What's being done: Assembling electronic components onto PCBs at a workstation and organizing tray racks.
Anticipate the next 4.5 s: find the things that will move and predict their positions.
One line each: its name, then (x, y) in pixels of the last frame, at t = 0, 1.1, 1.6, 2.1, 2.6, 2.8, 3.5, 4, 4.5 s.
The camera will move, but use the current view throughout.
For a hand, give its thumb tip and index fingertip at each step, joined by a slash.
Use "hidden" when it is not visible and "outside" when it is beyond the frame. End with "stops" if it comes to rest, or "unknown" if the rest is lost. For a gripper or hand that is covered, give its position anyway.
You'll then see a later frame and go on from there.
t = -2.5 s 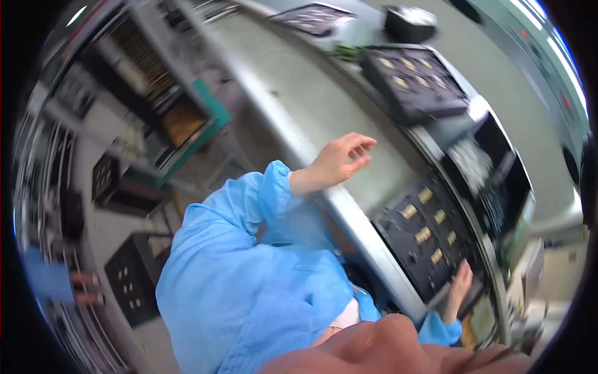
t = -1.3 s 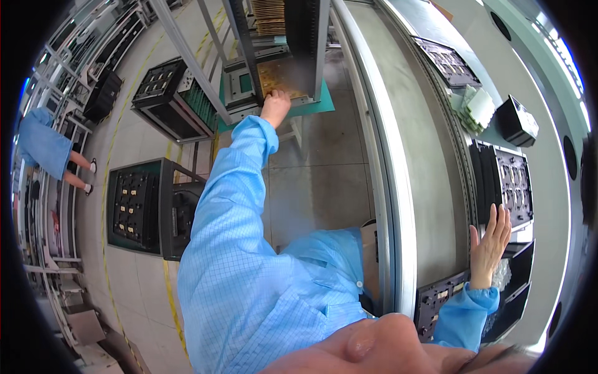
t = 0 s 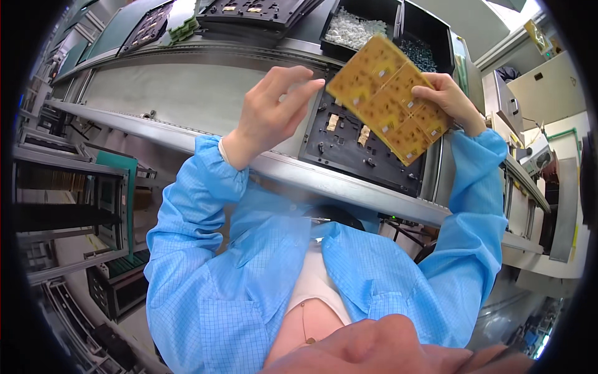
yellow PCB panel: (389, 99) (375, 126) (376, 129) stops
left hand: (299, 99)/(321, 81) (327, 119)/(337, 108) (319, 152)/(328, 129) (326, 157)/(309, 151) (335, 151)/(315, 141) (367, 181)/(355, 161) (373, 180)/(358, 177) (333, 95)/(330, 89) (337, 90)/(332, 90)
right hand: (414, 85)/(407, 79) (397, 133)/(398, 111) (411, 176)/(412, 162) (417, 192)/(419, 187) (418, 186)/(418, 183) (417, 181)/(416, 175) (422, 131)/(428, 133) (415, 118)/(420, 111) (393, 107)/(397, 108)

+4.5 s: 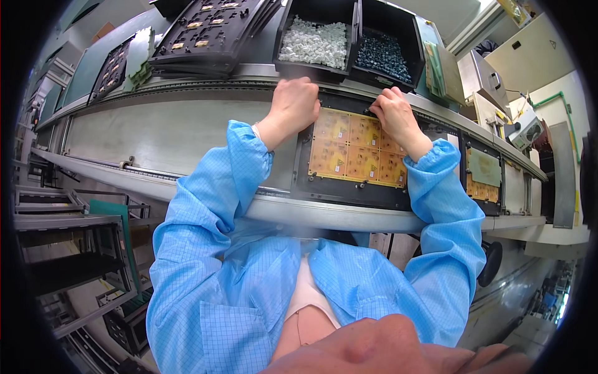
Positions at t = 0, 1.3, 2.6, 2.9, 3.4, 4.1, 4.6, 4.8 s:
yellow PCB panel: (360, 148) (373, 142) (321, 145) stops
black PCB carrier tray: (358, 151) (371, 145) (319, 148) stops
small white connector: hidden hidden (316, 61) (335, 114) (343, 117) (353, 120) (366, 118) (366, 118)
small dark blue component: hidden hidden (377, 51) (367, 70) (368, 120) (386, 124) stops
left hand: (313, 100)/(308, 100) (327, 138)/(319, 131) (310, 55)/(317, 52) (328, 111)/(336, 108) (332, 114)/(335, 107) (339, 109)/(338, 107) (313, 58)/(311, 56) (318, 57)/(317, 54)
right hand: (374, 107)/(378, 106) (421, 137)/(424, 145) (376, 51)/(377, 51) (374, 69)/(369, 62) (367, 118)/(359, 110) (379, 122)/(374, 117) (384, 125)/(377, 118) (387, 127)/(379, 121)

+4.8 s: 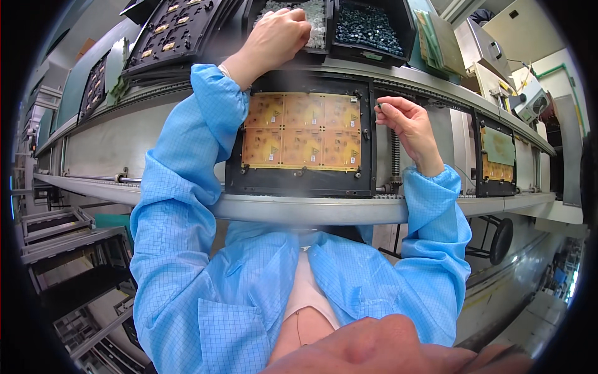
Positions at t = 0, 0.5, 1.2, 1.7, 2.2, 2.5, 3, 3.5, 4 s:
small dark blue component: (378, 106) (365, 103) (361, 102) (359, 101) (365, 105) stops
small white connector: hidden hidden hidden hidden (326, 79) (327, 102) (348, 110) (359, 124) (358, 128)
small dark blue component: hidden hidden hidden hidden hidden (371, 19) (363, 72) (366, 108) (353, 115)
left hand: (304, 38)/(303, 36) (312, 37)/(314, 36) (310, 33)/(311, 36) (317, 17)/(316, 16) (332, 83)/(334, 81) (334, 97)/(336, 96) (339, 108)/(340, 108) (341, 120)/(343, 114) (338, 121)/(338, 114)
right hand: (385, 105)/(377, 99) (378, 104)/(379, 103) (379, 101)/(389, 104) (378, 99)/(390, 104) (382, 30)/(380, 23) (375, 28)/(376, 25) (368, 71)/(372, 66) (372, 109)/(370, 109) (360, 115)/(361, 113)

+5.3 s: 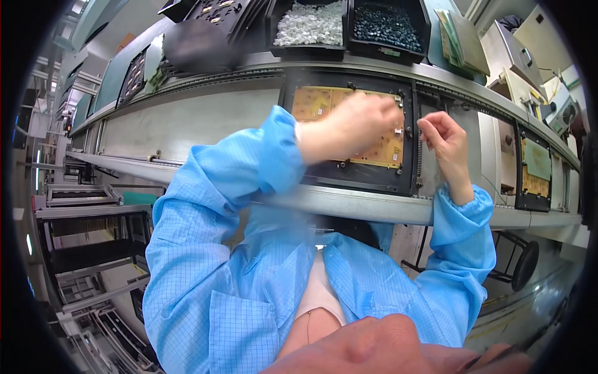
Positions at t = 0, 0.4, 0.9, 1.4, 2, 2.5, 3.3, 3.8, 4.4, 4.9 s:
small dark blue component: (420, 122) (410, 129) (397, 129) (392, 129) (389, 128) (384, 130) stops
small white connector: hidden hidden (313, 42) (303, 66) (303, 70) (312, 94) (342, 81) (348, 82) stops
small dark blue component: hidden hidden hidden hidden hidden hidden (404, 22) (392, 77) (386, 89) (386, 89)
left hand: (377, 122)/(386, 114) (320, 31)/(318, 28) (329, 46)/(331, 44) (338, 76)/(339, 71) (339, 80)/(340, 74) (340, 109)/(348, 104) (361, 92)/(366, 88) (354, 87)/(359, 84) (351, 88)/(357, 83) (357, 87)/(362, 83)
right hand: (421, 123)/(418, 121) (427, 140)/(420, 135) (428, 147)/(425, 141) (430, 148)/(427, 140) (431, 146)/(428, 139) (442, 135)/(442, 114) (411, 25)/(412, 22) (402, 79)/(397, 81) (395, 91)/(392, 94) (395, 93)/(391, 96)

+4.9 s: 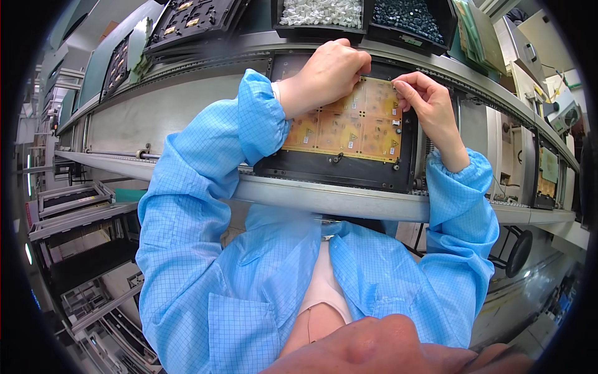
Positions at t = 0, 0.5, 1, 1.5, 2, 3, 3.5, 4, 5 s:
small dark blue component: (394, 82) (392, 85) (378, 89) (369, 90) stops
small white connector: hidden hidden hidden (342, 10) (332, 2) (362, 96) (373, 116) (374, 114) (386, 122)
small dark blue component: hidden hidden hidden hidden hidden (404, 13) (398, 30) (410, 80) (394, 123)
left hand: (357, 72)/(362, 68) (362, 76)/(360, 74) (350, 14)/(344, 12) (355, 7)/(351, 5) (357, 4)/(352, 5) (366, 97)/(366, 94) (367, 113)/(369, 109) (373, 111)/(370, 104) outside
right hand: (398, 82)/(392, 83) (399, 90)/(392, 85) (398, 95)/(392, 85) (401, 90)/(400, 86) (411, 93)/(413, 89) (408, 13)/(408, 8) (406, 35)/(403, 33) (414, 81)/(411, 81) (405, 125)/(399, 120)

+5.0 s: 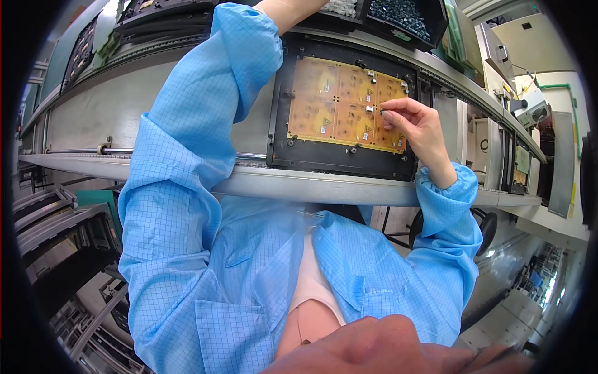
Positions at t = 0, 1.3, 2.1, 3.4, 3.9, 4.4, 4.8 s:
small white connector: hidden (342, 40) (340, 67) (346, 68) stops
small dark blue component: hidden hidden (378, 7) (378, 74) (374, 83) (356, 78) (356, 74)
left hand: outside (339, 39)/(343, 42) (333, 68)/(338, 67) (324, 5)/(320, 1) outside outside outside
right hand: (388, 114)/(382, 109) (409, 50)/(407, 42) (380, 8)/(378, 4) (388, 81)/(379, 73) (383, 81)/(371, 75) (362, 80)/(360, 76) (361, 75)/(360, 70)

